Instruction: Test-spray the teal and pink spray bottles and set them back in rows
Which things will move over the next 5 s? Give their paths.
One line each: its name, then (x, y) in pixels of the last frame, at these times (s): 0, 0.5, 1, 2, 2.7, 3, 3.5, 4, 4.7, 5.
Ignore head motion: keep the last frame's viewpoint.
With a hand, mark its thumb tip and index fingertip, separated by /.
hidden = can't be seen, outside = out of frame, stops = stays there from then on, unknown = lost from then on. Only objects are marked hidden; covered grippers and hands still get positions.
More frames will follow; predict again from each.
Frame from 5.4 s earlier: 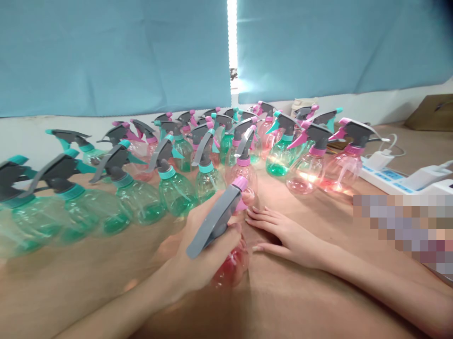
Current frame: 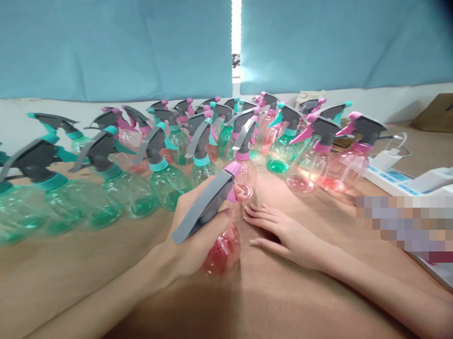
pink spray bottle with grey trigger head: hidden (214, 233) (215, 230) (215, 229) (215, 230) (215, 231) (212, 241) (216, 235) (292, 209) (291, 178)
right hand: (253, 245)/(242, 218) (253, 246)/(241, 218) (253, 246)/(241, 218) (254, 246)/(241, 218) (254, 245)/(241, 218) (253, 244)/(242, 219) (249, 241)/(242, 221) (252, 274)/(246, 225) (281, 241)/(282, 192) (282, 199)/(288, 178)

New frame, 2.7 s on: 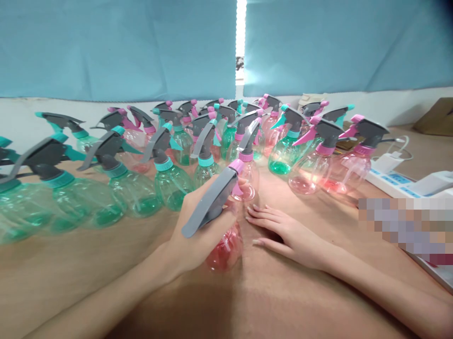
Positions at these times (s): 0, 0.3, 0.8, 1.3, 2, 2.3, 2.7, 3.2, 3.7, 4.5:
pink spray bottle with grey trigger head: (221, 229) (221, 230) (218, 239) (221, 233) (295, 209) (294, 179) (279, 169) stops
pink spray bottle with grey trigger head: (316, 164) (316, 164) (316, 164) (316, 164) (316, 164) (316, 164) (316, 164) (316, 164) (316, 164) (332, 202)
left hand: (233, 209)/(238, 203) (233, 208)/(233, 208) (228, 219)/(237, 216) (234, 209)/(239, 200) (330, 194)/(314, 159) (294, 203)/(281, 165) (269, 225)/(270, 209) (284, 229)/(286, 219) (291, 229)/(292, 222) (298, 222)/(291, 206)
right hand: (256, 245)/(244, 218) (256, 244)/(245, 219) (252, 241)/(245, 221) (255, 274)/(249, 226) (284, 241)/(286, 193) (284, 200)/(291, 179) (274, 182)/(282, 162) (306, 174)/(309, 167) (303, 162)/(322, 151) (314, 205)/(341, 187)

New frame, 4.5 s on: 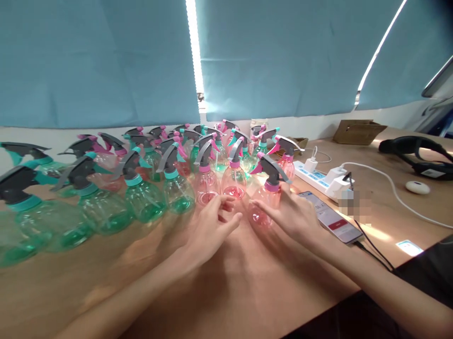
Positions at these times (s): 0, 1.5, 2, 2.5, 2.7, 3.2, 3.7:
pink spray bottle with grey trigger head: (267, 198) (155, 249) (161, 244) (164, 239) (165, 237) stops
left hand: (240, 214)/(237, 204) (169, 229)/(167, 229) (170, 228)/(164, 231) unknown
right hand: (255, 201)/(275, 187) (203, 269)/(197, 231) (208, 262)/(200, 229) (216, 253)/(208, 227) stops

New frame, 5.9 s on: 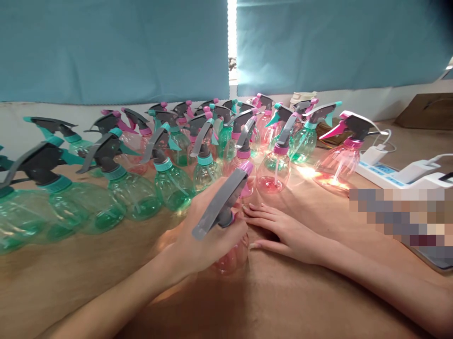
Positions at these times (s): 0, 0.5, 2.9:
left hand: (240, 217)/(246, 201) (244, 218)/(241, 205) (235, 208)/(241, 192)

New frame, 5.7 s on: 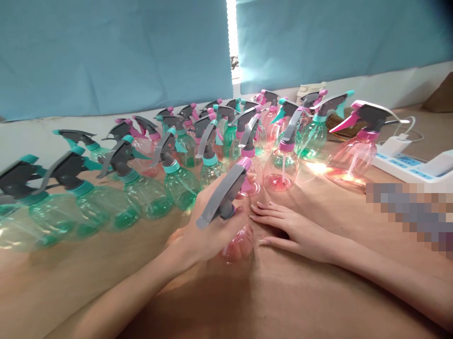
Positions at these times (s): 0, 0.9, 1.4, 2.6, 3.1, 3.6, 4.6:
pink spray bottle with grey trigger head: (232, 223) (232, 224) (231, 224) hidden (234, 223) (270, 218) outside
right hand: (263, 246)/(249, 217) (263, 246)/(249, 216) (262, 245)/(249, 216) (263, 245)/(249, 217) (262, 249)/(248, 218) (270, 269)/(259, 203) outside

